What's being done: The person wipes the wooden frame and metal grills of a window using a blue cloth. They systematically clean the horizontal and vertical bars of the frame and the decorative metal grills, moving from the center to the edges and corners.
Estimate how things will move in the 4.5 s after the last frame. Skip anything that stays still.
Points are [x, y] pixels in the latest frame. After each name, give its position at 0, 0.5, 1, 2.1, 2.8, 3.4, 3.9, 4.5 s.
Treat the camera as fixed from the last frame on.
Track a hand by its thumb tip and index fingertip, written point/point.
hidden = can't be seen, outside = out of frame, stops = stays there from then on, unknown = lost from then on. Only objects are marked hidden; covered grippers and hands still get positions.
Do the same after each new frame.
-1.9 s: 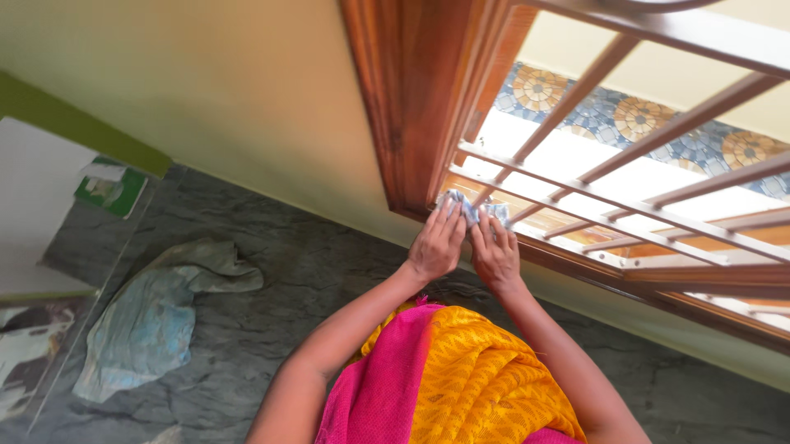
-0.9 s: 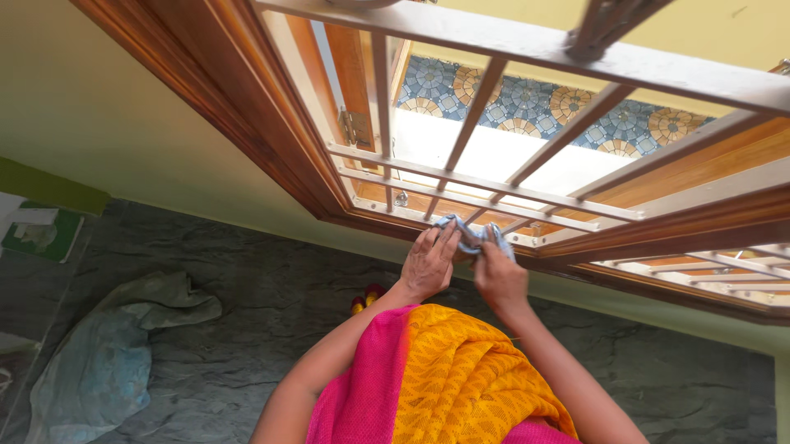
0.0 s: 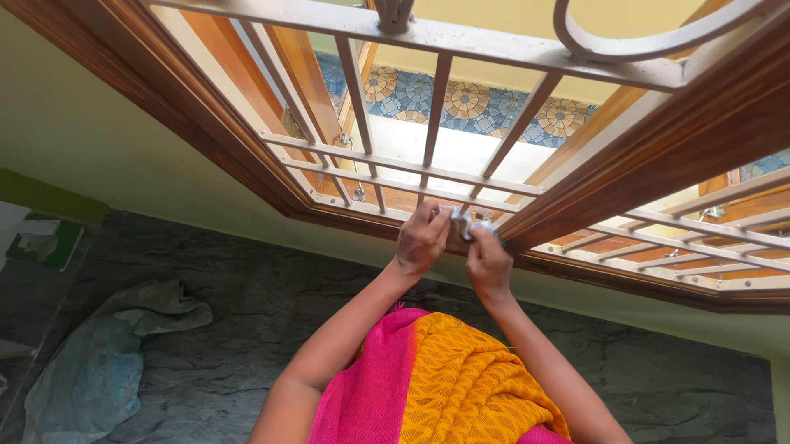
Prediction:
small blue cleaning cloth: [465, 226] [469, 217] [438, 222] [392, 195] [444, 244] [446, 232] [428, 216] [419, 193]
left hand: [447, 221]/[450, 209] [453, 222]/[462, 209] [420, 214]/[413, 212] [385, 198]/[380, 180] [414, 243]/[416, 235] [397, 221]/[399, 213] [398, 231]/[402, 204] [406, 229]/[414, 185]
right hand: [474, 238]/[474, 226] [474, 236]/[475, 205] [463, 235]/[465, 227] [411, 211]/[410, 190] [457, 256]/[471, 260] [483, 244]/[488, 239] [461, 223]/[456, 208] [425, 214]/[418, 210]

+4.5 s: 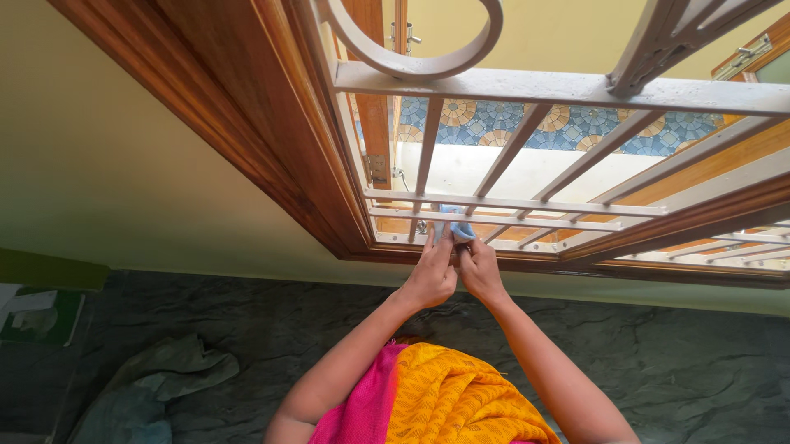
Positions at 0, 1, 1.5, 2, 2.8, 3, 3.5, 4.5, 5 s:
small blue cleaning cloth: [454, 226] [454, 219] [454, 241] [426, 216] [405, 199] [460, 201] [517, 185] [437, 198] [413, 200]
left hand: [448, 265]/[451, 220] [459, 249]/[443, 217] [448, 263]/[440, 260] [402, 234]/[398, 227] [386, 210]/[385, 196] [433, 216]/[440, 204] [508, 211]/[512, 196] [447, 212]/[446, 206] [414, 210]/[411, 203]
right hand: [462, 245]/[454, 242] [481, 244]/[476, 224] [466, 252]/[466, 246] [430, 242]/[431, 214] [428, 213]/[416, 197] [479, 216]/[477, 198] [523, 201]/[520, 189] [471, 223]/[465, 196] [443, 237]/[430, 199]

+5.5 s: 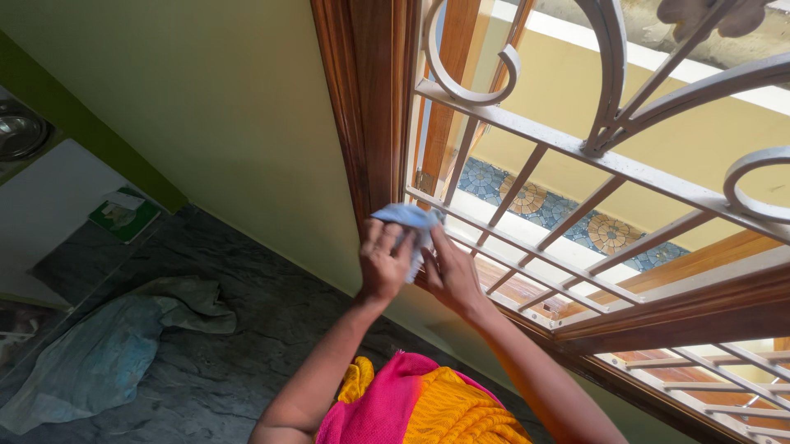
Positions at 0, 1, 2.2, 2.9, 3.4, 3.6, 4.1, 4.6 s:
small blue cleaning cloth: [411, 223] [447, 212] [575, 200] [560, 139] [528, 182] [523, 201] [502, 111] [494, 135]
left hand: [413, 230]/[405, 221] [432, 221]/[433, 206] [569, 229]/[568, 225] [538, 174]/[539, 142] [525, 209]/[519, 208] [516, 226]/[510, 217] [498, 157]/[489, 139] [497, 170]/[486, 166]
right hand: [429, 255]/[434, 219] [462, 237]/[470, 217] [574, 231]/[581, 226] [554, 160]/[571, 155] [527, 203]/[533, 210] [516, 226]/[527, 231] [496, 142]/[497, 141] [500, 164]/[502, 165]

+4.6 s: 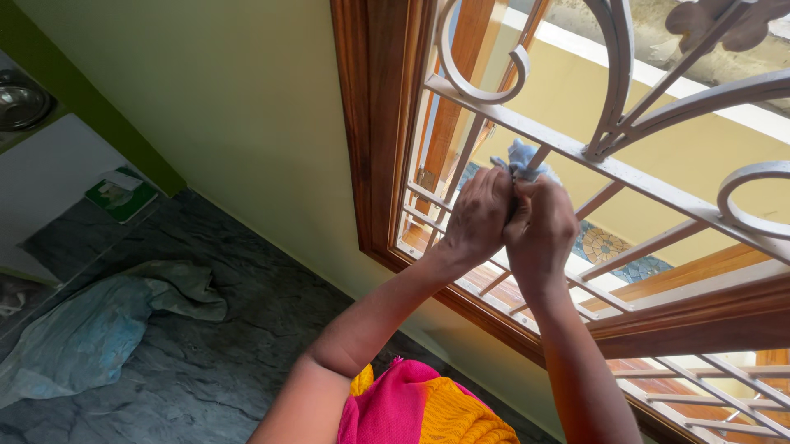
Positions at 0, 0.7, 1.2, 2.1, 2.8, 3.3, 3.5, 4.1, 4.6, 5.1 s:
small blue cleaning cloth: [522, 163] [476, 118] [484, 115] [434, 76] [416, 189] [410, 95] [501, 120] outside [786, 336] [570, 352]
left hand: [519, 197]/[509, 191] [483, 168]/[463, 138] [494, 147]/[478, 133] [444, 105]/[410, 54] [415, 205]/[385, 176] [443, 134]/[395, 85] [505, 154]/[472, 93] [769, 323]/[781, 235] [710, 360]/[725, 314] [546, 361]/[548, 338]
right hand: [524, 192]/[527, 193] [479, 150]/[484, 133] [474, 130]/[475, 124] [448, 115]/[448, 94] [410, 217]/[429, 188] [431, 135]/[418, 111] [512, 169]/[508, 137] outside [719, 363]/outside [551, 362]/[581, 358]

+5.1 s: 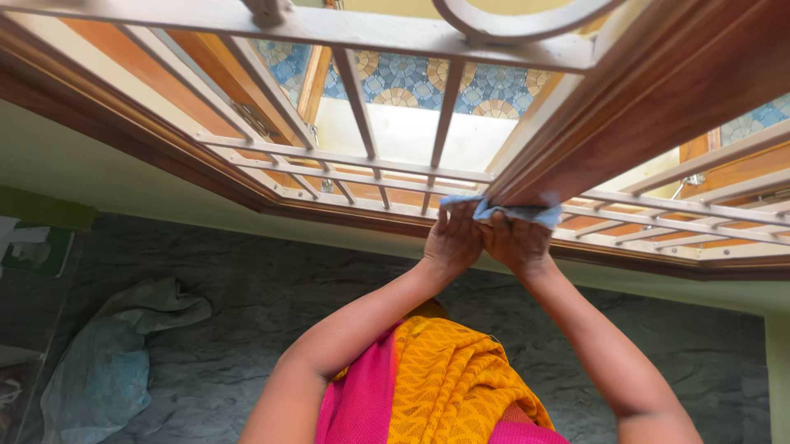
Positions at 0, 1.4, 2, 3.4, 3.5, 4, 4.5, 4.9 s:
small blue cleaning cloth: [496, 211] [454, 210] [444, 217] [443, 193] [442, 193] [417, 209] [410, 214] [386, 186]
left hand: [481, 228]/[477, 206] [428, 215]/[431, 209] [462, 224]/[465, 214] [441, 217]/[439, 187] [437, 217]/[438, 187] [408, 239]/[398, 204] [403, 243]/[393, 213] [384, 211]/[380, 180]
right hand: [481, 228]/[499, 213] [463, 233]/[459, 216] [470, 247]/[480, 225] [453, 216]/[451, 186] [455, 215]/[451, 191] [445, 237]/[441, 221] [433, 239]/[431, 230] [403, 225]/[401, 213]

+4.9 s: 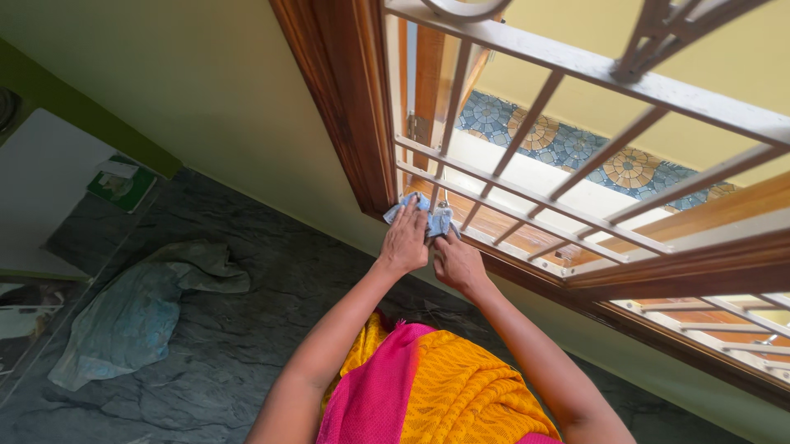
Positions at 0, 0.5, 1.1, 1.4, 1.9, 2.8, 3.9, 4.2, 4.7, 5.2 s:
small blue cleaning cloth: [428, 217] [452, 207] [437, 232] [439, 219] [445, 218] [459, 248] [487, 233] [495, 238] [492, 257] [505, 247]
left hand: [421, 240]/[424, 210] [434, 244]/[444, 205] [419, 268]/[421, 237] [420, 258]/[422, 227] [431, 242]/[436, 210] [430, 264]/[446, 232] [468, 235]/[474, 218] [473, 238]/[472, 222] [478, 281]/[480, 243] [483, 276]/[484, 236]
right hand: [437, 259]/[437, 247] [447, 250]/[438, 244] [437, 265]/[437, 261] [439, 257]/[431, 255] [439, 259]/[435, 249] [487, 279]/[487, 272] [476, 256]/[472, 254] [480, 280]/[467, 270] [488, 293]/[496, 269] [497, 283]/[503, 266]

